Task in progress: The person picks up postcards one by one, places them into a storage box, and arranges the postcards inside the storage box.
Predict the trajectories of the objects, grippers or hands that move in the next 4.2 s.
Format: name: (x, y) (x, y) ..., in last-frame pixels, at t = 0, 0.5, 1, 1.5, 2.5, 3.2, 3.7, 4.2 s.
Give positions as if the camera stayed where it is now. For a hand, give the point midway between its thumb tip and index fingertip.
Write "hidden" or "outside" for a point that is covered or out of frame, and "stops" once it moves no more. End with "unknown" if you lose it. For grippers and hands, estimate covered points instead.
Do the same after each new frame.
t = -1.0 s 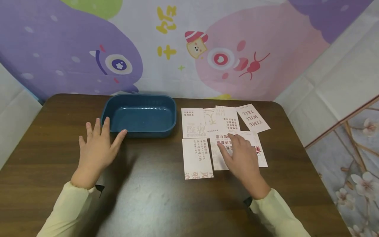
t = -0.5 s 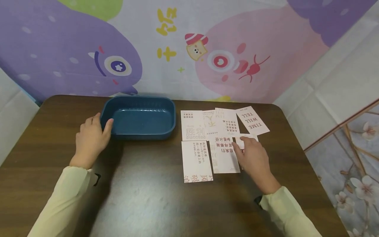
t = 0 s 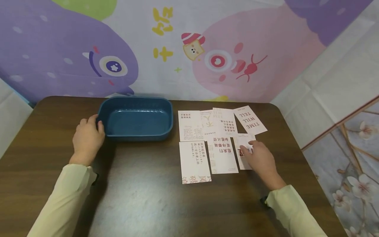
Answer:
white postcard with large red characters 前程: (247, 152) (247, 151) (248, 151) (249, 150) (245, 140) (228, 133) (216, 128) (204, 122)
right hand: (242, 144) (249, 150) (248, 153) (253, 148) (250, 131) (231, 123) (219, 117) (207, 111)

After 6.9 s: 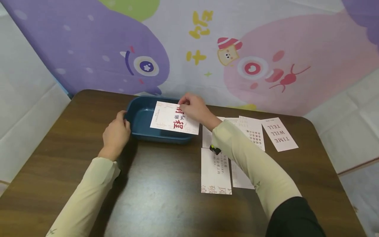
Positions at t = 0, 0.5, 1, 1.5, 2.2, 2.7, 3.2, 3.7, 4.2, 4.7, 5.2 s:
white postcard with large red characters 前程: (175, 118) (172, 117) (169, 118) (168, 121) (167, 125) (167, 128) stops
right hand: (179, 106) (175, 105) (173, 106) (170, 109) (168, 114) (168, 118) (168, 120) (168, 119) (169, 114) (181, 112) (199, 116)

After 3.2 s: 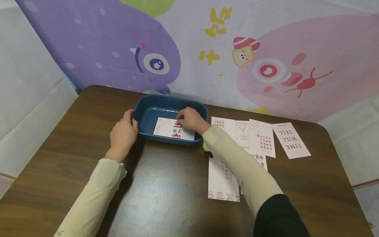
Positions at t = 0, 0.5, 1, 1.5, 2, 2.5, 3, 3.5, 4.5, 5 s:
white postcard with three lines of red Chinese text: (259, 162) (259, 162) (259, 162) (259, 162) (259, 162) (259, 162) (259, 162) (259, 162) (256, 172) (256, 174)
right hand: (176, 120) (176, 119) (178, 115) (190, 113) (209, 118) (236, 130) (250, 140) (261, 152) (259, 168) (259, 168)

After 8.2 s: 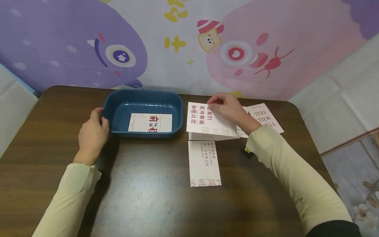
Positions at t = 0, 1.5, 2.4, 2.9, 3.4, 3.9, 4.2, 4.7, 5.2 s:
white postcard with three lines of red Chinese text: (212, 120) (187, 113) (175, 112) (168, 111) (162, 111) (158, 112) (155, 111) (151, 111) (149, 114)
right hand: (206, 106) (181, 99) (169, 98) (163, 98) (157, 97) (154, 99) (151, 98) (147, 99) (146, 100)

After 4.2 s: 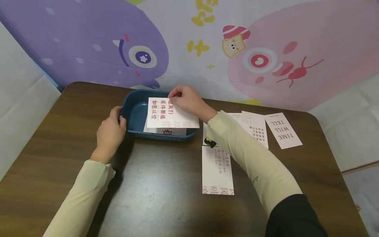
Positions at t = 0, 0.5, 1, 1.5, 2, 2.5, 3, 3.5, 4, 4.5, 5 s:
white postcard with three lines of red Chinese text: (172, 113) (168, 113) (166, 115) (166, 117) (166, 118) (166, 121) (167, 122) (166, 123) stops
right hand: (169, 100) (165, 100) (163, 102) (164, 104) (165, 105) (165, 108) (166, 110) (165, 113) (165, 113) (164, 116) (164, 116)

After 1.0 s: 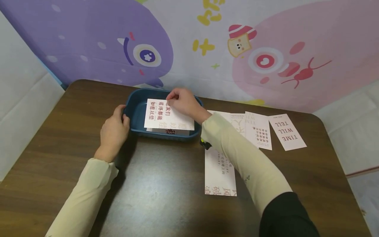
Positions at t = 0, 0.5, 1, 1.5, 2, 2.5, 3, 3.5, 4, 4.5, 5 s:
white postcard with three lines of red Chinese text: (169, 115) (169, 116) (170, 118) (170, 120) (170, 121) (169, 123) stops
right hand: (167, 101) (167, 103) (168, 105) (168, 107) (169, 110) (168, 112) (168, 113) (167, 115) (167, 116) (168, 109) (173, 104)

